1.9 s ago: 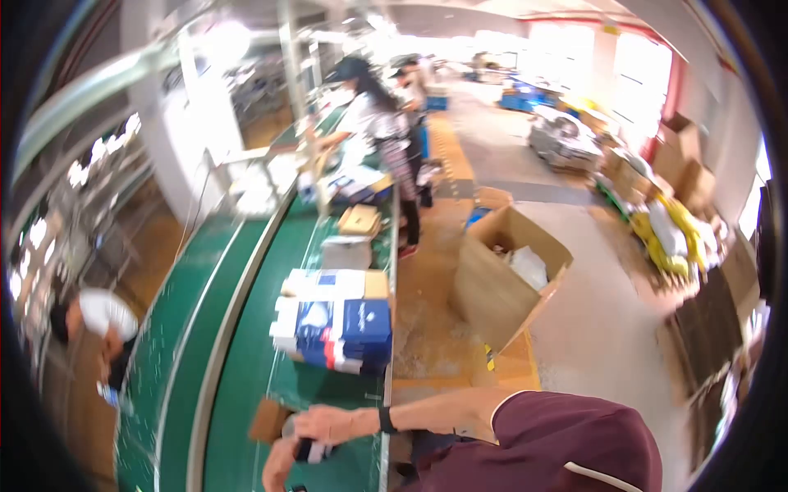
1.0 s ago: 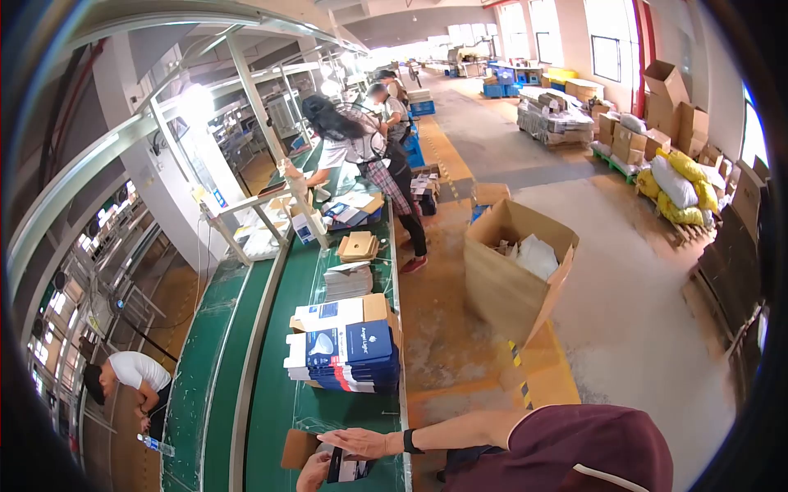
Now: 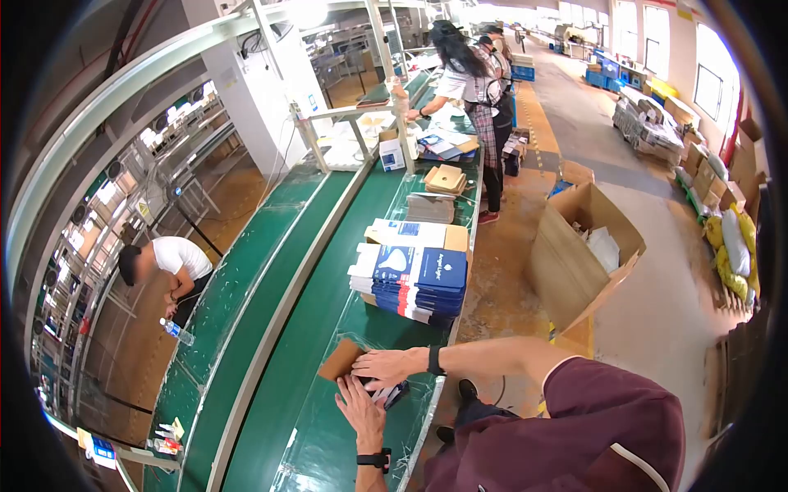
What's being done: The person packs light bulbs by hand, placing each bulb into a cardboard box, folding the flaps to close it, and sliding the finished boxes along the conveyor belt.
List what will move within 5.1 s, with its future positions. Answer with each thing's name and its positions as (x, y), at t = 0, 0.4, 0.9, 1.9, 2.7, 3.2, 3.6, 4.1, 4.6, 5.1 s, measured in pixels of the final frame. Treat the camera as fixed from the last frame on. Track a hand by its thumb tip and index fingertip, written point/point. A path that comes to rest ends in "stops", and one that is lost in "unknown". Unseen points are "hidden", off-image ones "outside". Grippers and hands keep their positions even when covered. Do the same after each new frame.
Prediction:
blue and white light bulb box: (372, 383) (373, 377) (374, 377) (374, 379) (378, 393) (378, 395) (384, 400) (380, 397) (381, 397) (374, 394)
left hand: (384, 398)/(353, 377) (387, 403)/(373, 395) (390, 398)/(379, 390) (388, 404)/(382, 404) (399, 413)/(387, 394) (398, 417)/(383, 401) (393, 431)/(380, 409) (389, 429)/(372, 406) (390, 424)/(382, 405) (392, 411)/(367, 404)
right hand: (367, 387)/(354, 373) (403, 390)/(393, 382) (403, 392)/(398, 387) (401, 361)/(392, 341) (361, 367)/(357, 367) (399, 396)/(381, 399) (411, 398)/(394, 400) (397, 400)/(372, 400) (409, 391)/(393, 395) (404, 403)/(388, 391)

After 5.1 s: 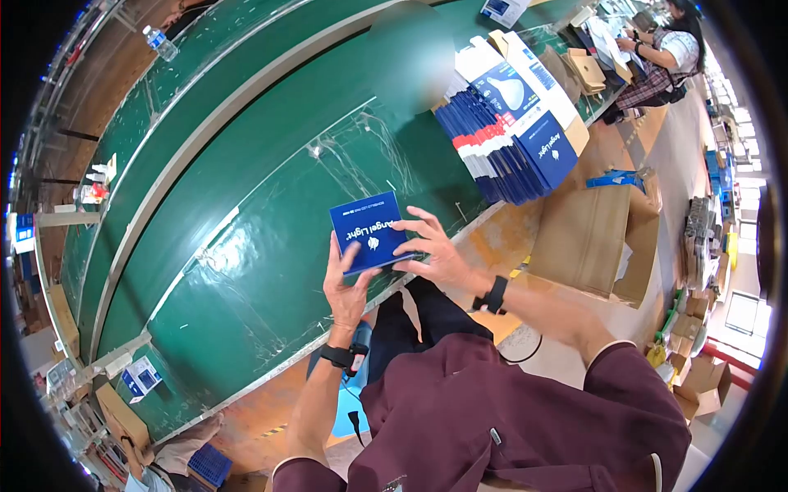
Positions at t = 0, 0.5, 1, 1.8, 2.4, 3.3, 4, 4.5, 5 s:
blue and white light bulb box: (372, 234) (378, 245) (374, 233) (376, 222) (316, 260) (162, 374) (155, 373) stops
blue and white light bulb box: (504, 10) (504, 10) (504, 10) (504, 10) (504, 10) (504, 10) (504, 10) (447, 21) (305, 132)
left hand: (378, 270)/(354, 241) (381, 280)/(380, 261) (368, 266)/(356, 254) (363, 200)/(344, 191) (350, 248)/(287, 263) (160, 370)/(139, 381) unknown
right hand: (400, 269)/(394, 245) (413, 264)/(396, 250) (400, 237)/(405, 202) (398, 223)/(395, 209) (351, 243)/(340, 243) (301, 295)/(312, 298) unknown

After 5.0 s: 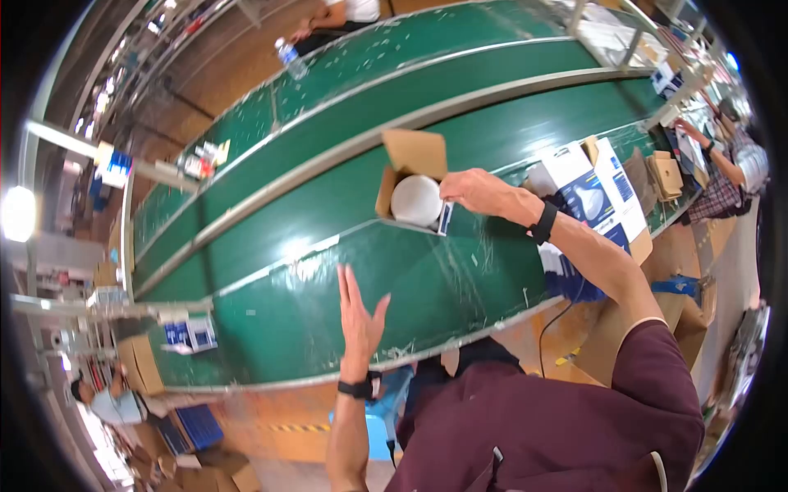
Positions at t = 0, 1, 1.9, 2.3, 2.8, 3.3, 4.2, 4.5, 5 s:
blue and white light bulb box: (416, 197) (377, 297) (376, 298) (372, 288) (383, 281) (383, 291) (380, 303) stops
left hand: (384, 297)/(348, 268) (371, 312)/(380, 310) (295, 288)/(303, 274) (368, 332)/(345, 304) (373, 330)/(363, 318) (366, 334)/(360, 329) (374, 335)/(371, 304) (376, 336)/(373, 309) (358, 335)/(356, 319)
right hand: (449, 201)/(444, 200) (374, 325)/(384, 298) (385, 322)/(391, 288) (370, 313)/(375, 280) (386, 323)/(382, 316) (384, 337)/(380, 325) (354, 298)/(346, 276) (370, 327)/(355, 303) (383, 337)/(370, 321)

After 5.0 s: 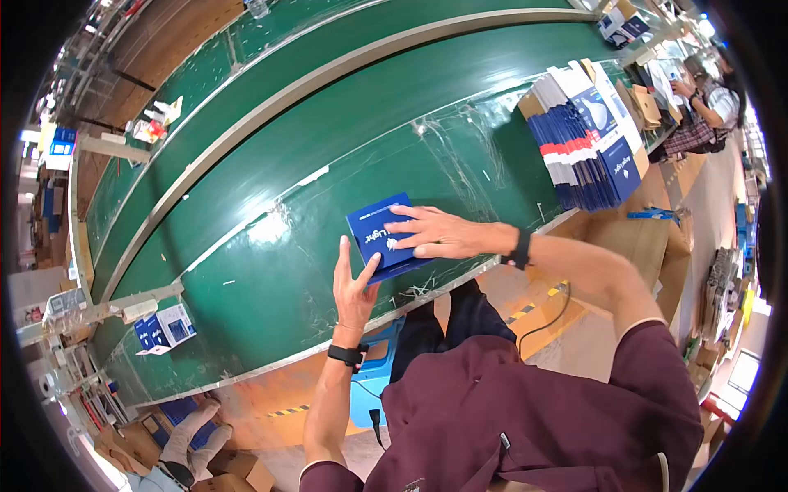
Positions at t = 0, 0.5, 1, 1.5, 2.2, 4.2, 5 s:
blue and white light bulb box: (387, 237) (389, 232) (397, 222) (397, 225) (258, 312) hidden (175, 320)
blue and white light bulb box: (622, 26) (622, 26) (622, 26) (622, 26) hidden (640, 9) (447, 109)
left hand: (377, 274)/(377, 252) (383, 256)/(353, 235) (386, 209)/(358, 188) (411, 195)/(371, 180) (274, 308)/(225, 309) (423, 299)/(398, 294) (429, 163)/(388, 113)
right hand: (417, 266)/(396, 250) (408, 263)/(411, 246) (409, 227)/(408, 204) (425, 218)/(415, 213) (387, 267)/(383, 257) (613, 5)/(613, 16) (508, 75)/(512, 71)

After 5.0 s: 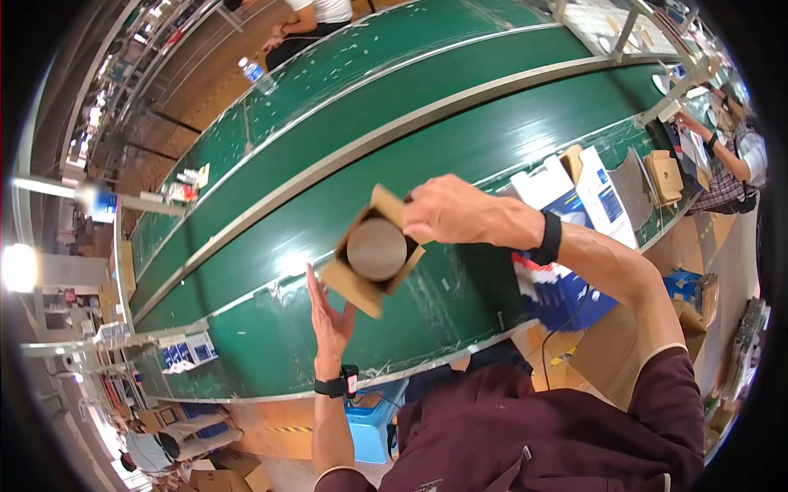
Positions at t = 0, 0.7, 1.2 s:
blue and white light bulb box: (376, 250) (333, 334) (346, 330)
left hand: (357, 298)/(312, 268) (315, 336)/(335, 339) (349, 320)/(353, 320)
right hand: (415, 231)/(423, 223) (350, 349)/(343, 342) (357, 344)/(343, 321)

